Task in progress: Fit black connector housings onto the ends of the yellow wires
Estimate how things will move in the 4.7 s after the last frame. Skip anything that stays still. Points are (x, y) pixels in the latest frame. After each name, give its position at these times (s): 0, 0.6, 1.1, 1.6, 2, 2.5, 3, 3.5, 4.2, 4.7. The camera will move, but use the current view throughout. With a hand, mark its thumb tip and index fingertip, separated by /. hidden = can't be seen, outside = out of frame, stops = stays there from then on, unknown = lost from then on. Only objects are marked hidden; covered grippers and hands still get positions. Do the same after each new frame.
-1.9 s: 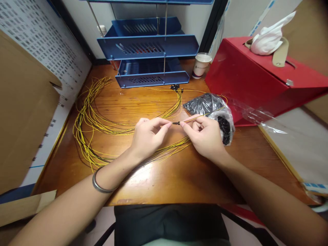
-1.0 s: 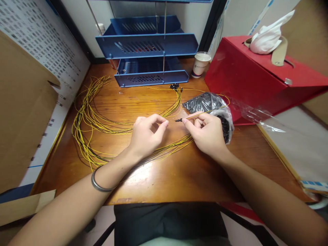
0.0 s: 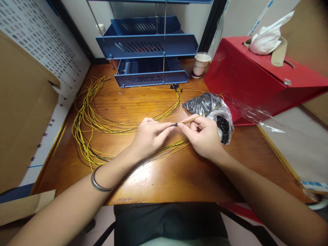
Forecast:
right hand: (180, 124)/(196, 136) (181, 122)/(183, 127) (181, 122)/(182, 123) (179, 123)/(180, 125) (179, 123)/(182, 127) (182, 121)/(183, 124) (183, 121)/(184, 122) (184, 119)/(184, 121) (179, 123)/(179, 126) (178, 124)/(181, 128)

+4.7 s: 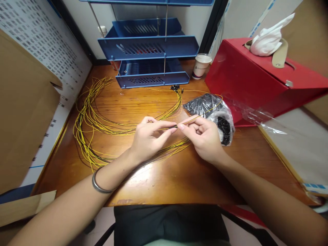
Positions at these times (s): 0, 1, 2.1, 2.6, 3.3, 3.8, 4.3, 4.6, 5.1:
left hand: (177, 129)/(175, 126) (175, 129)/(175, 126) (175, 130)/(177, 127) (175, 130)/(176, 127) (174, 131)/(175, 128) (174, 130)/(175, 127) (174, 130)/(175, 128) (174, 131)/(175, 133) (173, 129)/(174, 128)

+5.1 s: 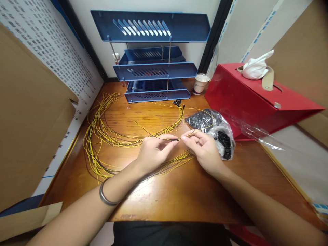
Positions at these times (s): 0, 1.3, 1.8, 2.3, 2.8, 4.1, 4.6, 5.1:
right hand: (181, 137)/(183, 138) (181, 141)/(180, 143) (182, 140)/(182, 142) (182, 139)/(184, 141) (182, 140)/(182, 142) (182, 140)/(183, 143) stops

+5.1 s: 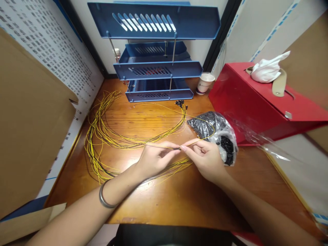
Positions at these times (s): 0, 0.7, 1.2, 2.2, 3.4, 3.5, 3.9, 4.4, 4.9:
left hand: (178, 152)/(181, 149) (178, 151)/(180, 149) (177, 150)/(179, 148) (179, 150)/(180, 147) (170, 145)/(177, 141) (171, 143)/(176, 141) (183, 151)/(180, 157) (182, 148)/(179, 155) (182, 147)/(178, 155)

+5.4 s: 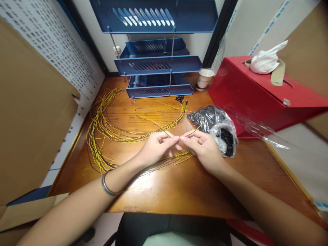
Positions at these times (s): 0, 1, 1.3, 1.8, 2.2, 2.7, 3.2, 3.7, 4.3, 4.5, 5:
left hand: (182, 138)/(179, 145) (182, 138)/(179, 145) (182, 138)/(179, 145) (182, 139)/(179, 146) (183, 142)/(177, 149) (180, 142)/(176, 154) (180, 143)/(171, 150) (166, 126)/(155, 121) (184, 141)/(181, 151) (183, 138)/(181, 152) (184, 140)/(183, 154)

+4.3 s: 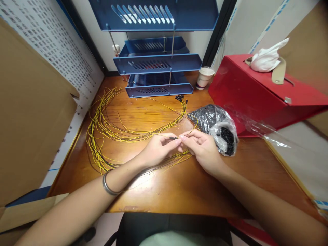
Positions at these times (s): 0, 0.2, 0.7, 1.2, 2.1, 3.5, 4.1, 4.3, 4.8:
right hand: (179, 137)/(180, 140) (180, 136)/(181, 140) (181, 135)/(183, 139) (182, 136)/(184, 139) (183, 135)/(183, 138) (188, 133)/(192, 141) (187, 134)/(191, 143) stops

